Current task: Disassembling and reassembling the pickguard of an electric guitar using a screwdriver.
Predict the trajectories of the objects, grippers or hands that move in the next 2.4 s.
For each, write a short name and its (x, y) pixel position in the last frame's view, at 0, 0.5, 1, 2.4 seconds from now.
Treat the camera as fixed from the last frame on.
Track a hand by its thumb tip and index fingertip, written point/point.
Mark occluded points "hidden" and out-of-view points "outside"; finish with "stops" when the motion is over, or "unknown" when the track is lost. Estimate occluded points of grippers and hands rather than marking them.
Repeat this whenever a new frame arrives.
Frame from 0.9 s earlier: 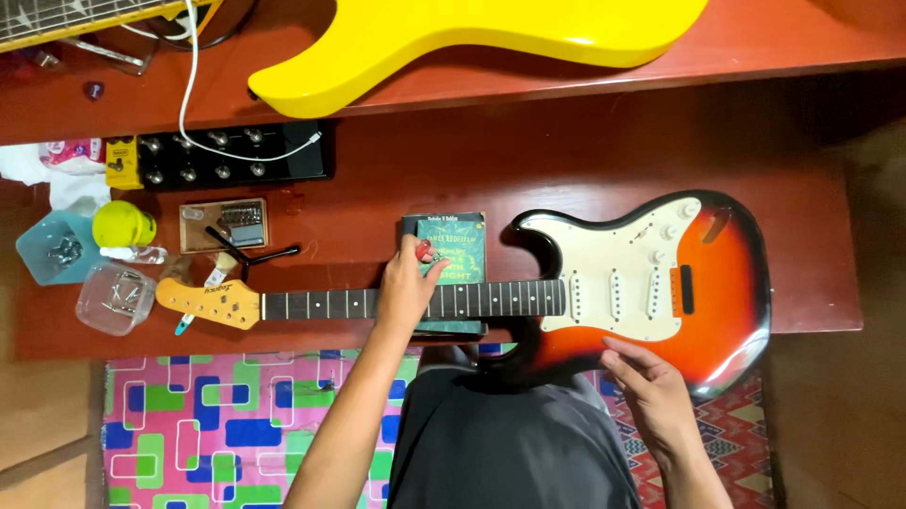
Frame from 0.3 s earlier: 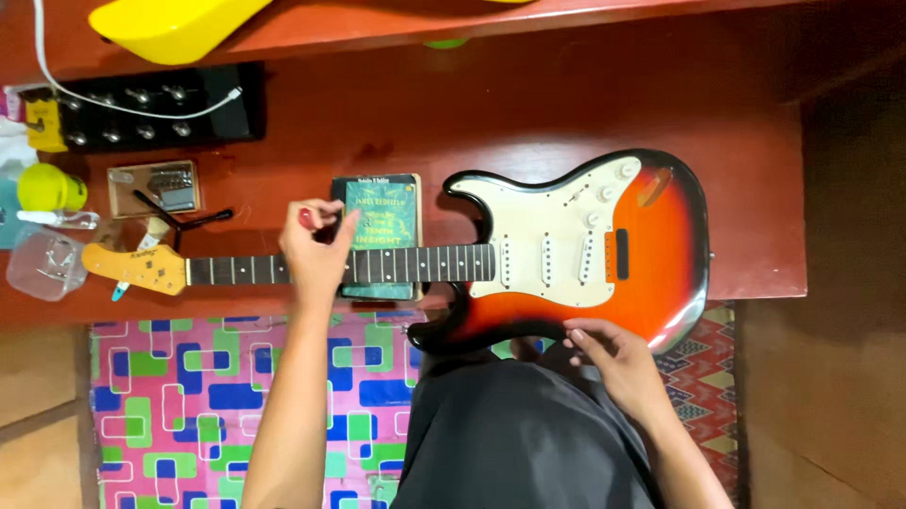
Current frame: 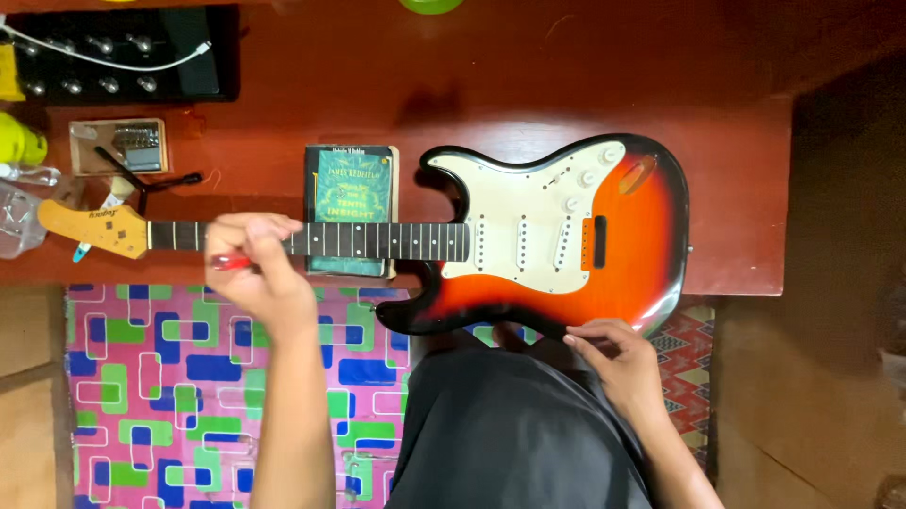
red-handled screwdriver: (235, 262) (458, 330) (404, 289) (633, 200)
left hand: (257, 223)/(272, 237) (486, 303)/(469, 341) (427, 260)/(416, 305) (552, 194)/(552, 141)
right hand: (570, 341)/(569, 333) (541, 302)/(538, 292) (543, 205)/(545, 199) (633, 185)/(601, 202)

